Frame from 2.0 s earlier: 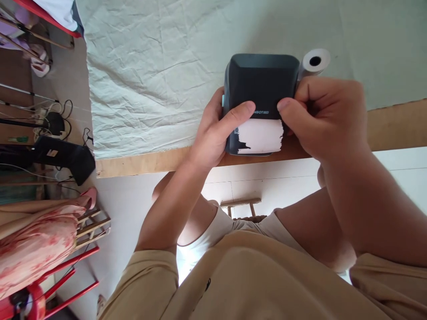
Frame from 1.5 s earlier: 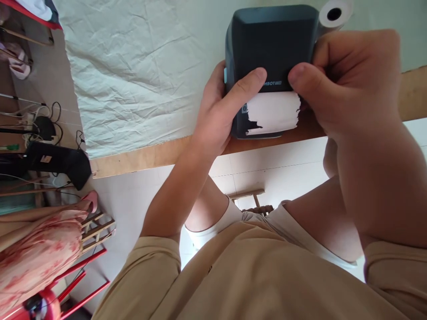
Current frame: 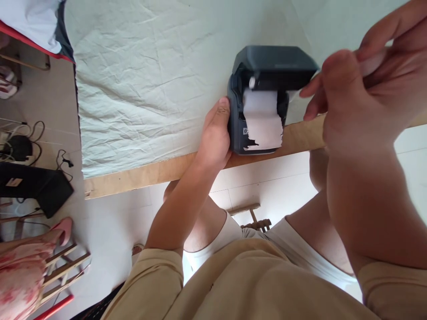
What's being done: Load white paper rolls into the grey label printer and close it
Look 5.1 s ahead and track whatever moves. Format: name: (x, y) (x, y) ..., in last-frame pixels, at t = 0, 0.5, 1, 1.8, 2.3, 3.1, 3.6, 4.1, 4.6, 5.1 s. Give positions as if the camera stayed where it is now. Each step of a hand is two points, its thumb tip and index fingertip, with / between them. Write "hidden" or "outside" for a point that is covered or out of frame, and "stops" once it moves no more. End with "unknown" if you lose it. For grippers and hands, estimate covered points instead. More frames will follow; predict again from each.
white paper roll with wide core: (262, 108) (263, 107) (392, 70) (347, 50) stops
white paper roll with narrow core: (299, 75) (299, 75) (299, 75) (294, 79) (301, 92) (301, 91) (301, 89) (264, 97) (260, 115) (264, 134)
left hand: (227, 83)/(241, 108) (225, 84)/(241, 111) (227, 78)/(245, 107) (230, 87)/(244, 107) (229, 77)/(247, 105) (221, 95)/(246, 105) (225, 86)/(242, 108) (253, 99)/(250, 106) (267, 107)/(250, 107) (262, 119)/(244, 98)
right hand: (320, 59)/(344, 84) (264, 104)/(263, 97) (366, 56)/(389, 64) (290, 104)/(292, 60) (290, 111)/(288, 69) (282, 104)/(294, 59) (283, 107)/(295, 69) (267, 98)/(262, 95) (266, 144)/(267, 135) (318, 81)/(315, 26)

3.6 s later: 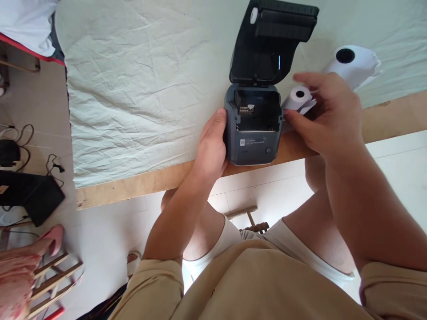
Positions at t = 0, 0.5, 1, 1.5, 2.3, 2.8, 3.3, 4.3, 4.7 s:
white paper roll with narrow core: (296, 100) (260, 109) (255, 128) (261, 144) (262, 144) (261, 143) (254, 144) (295, 104) (310, 90)
left hand: (222, 97)/(239, 117) (250, 110)/(247, 116) (263, 118)/(247, 117) (259, 129)/(241, 108) (253, 110)/(247, 110) (222, 99)/(248, 100) (216, 102)/(237, 112) (215, 88)/(242, 118) (213, 93)/(243, 115)
right hand: (279, 115)/(290, 79) (263, 108)/(258, 105) (263, 155)/(264, 147) (312, 95)/(309, 43) (267, 126)/(265, 82) (272, 119)/(264, 71) (260, 138)/(271, 75) unknown

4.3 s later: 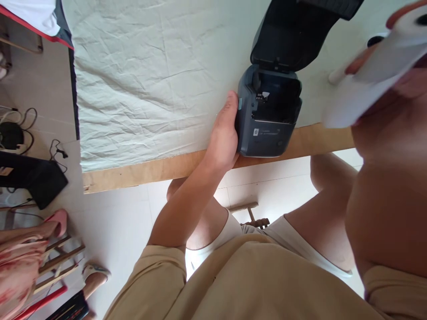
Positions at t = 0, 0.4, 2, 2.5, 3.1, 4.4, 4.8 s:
grey label printer: (268, 105) (270, 105) (267, 105) (269, 104) (273, 109) (276, 112) (279, 106)
white paper roll with wide core: (364, 53) (364, 53) (280, 104) (273, 115) (275, 139) (279, 134) (278, 130)
white paper roll with narrow core: (315, 95) (331, 81) (323, 78) stops
left hand: (234, 71)/(259, 106) (231, 77)/(260, 104) (262, 87)/(262, 102) (269, 115)/(254, 96) (278, 103)/(258, 95) (288, 87)/(269, 102) (263, 84)/(269, 98)

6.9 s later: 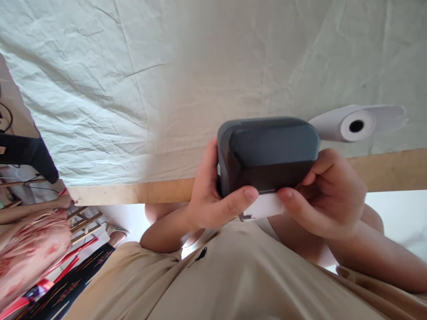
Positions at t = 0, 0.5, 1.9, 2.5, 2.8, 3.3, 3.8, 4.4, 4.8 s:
grey label printer: (266, 164) (266, 166) (266, 152) (261, 145) (262, 146) (264, 150) (267, 159) (264, 168) (264, 163)
white paper roll with wide core: (263, 206) (265, 231) hidden outside outside outside stops
white paper roll with narrow core: (347, 125) (347, 125) (347, 125) (347, 125) (347, 125) (347, 125) (333, 117) (279, 156) (264, 185)
left hand: (264, 123)/(251, 89) (217, 160)/(249, 147) (204, 153)/(239, 136) (204, 158)/(229, 130) (190, 161)/(228, 136) (200, 140)/(237, 133) (209, 146)/(249, 139) (234, 156)/(255, 150) (234, 159)/(252, 144)
right hand: (269, 186)/(311, 187) (277, 191)/(309, 180) unknown

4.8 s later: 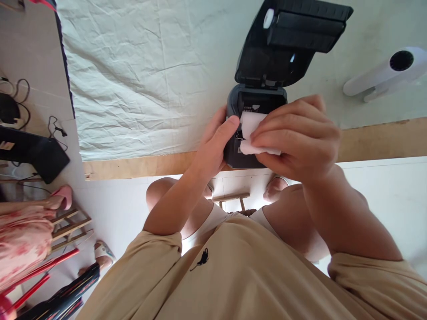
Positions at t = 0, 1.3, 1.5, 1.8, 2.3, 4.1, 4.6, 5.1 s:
white paper roll with wide core: (383, 73) (383, 73) (383, 73) (383, 73) (383, 73) (383, 73) (377, 72) (340, 88)
white paper roll with narrow core: (256, 127) (263, 152) (261, 151) (262, 150) (255, 150) (306, 86) (313, 82) (313, 82)
left hand: (235, 104)/(248, 111) (264, 137)/(242, 100) (252, 116)/(246, 106) (252, 107)/(251, 99) (220, 99)/(242, 111) (223, 98)/(244, 116) (225, 93)/(239, 118) (228, 96)/(241, 118)
right hand: (257, 133)/(260, 146) (281, 130)/(284, 76) (265, 137)/(270, 85) (265, 135)/(273, 83) (259, 139)/(276, 86) (290, 102)/(311, 65) (331, 79)/(382, 45) unknown

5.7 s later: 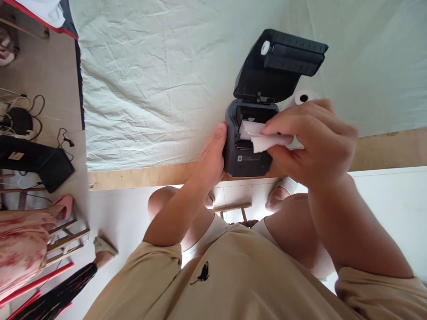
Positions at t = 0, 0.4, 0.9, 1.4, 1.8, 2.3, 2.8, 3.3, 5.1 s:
white paper roll with wide core: (262, 134) (254, 140) (255, 151) (256, 159) (256, 161) (257, 160) (258, 162) (257, 162) hidden
left hand: (225, 115)/(240, 133) (251, 131)/(242, 123) (255, 156)/(239, 121) (244, 138)/(243, 119) (246, 136)/(241, 120) (241, 138)/(241, 120) (238, 130)/(245, 122) (244, 136)/(243, 119) (228, 109)/(238, 131)
right hand: (279, 132)/(261, 141) (262, 156)/(266, 151) (306, 118)/(309, 100) (256, 133)/(294, 147) (256, 141)/(294, 145) (255, 138)/(290, 138) (266, 132)/(290, 138) (255, 137)/(291, 138) unknown

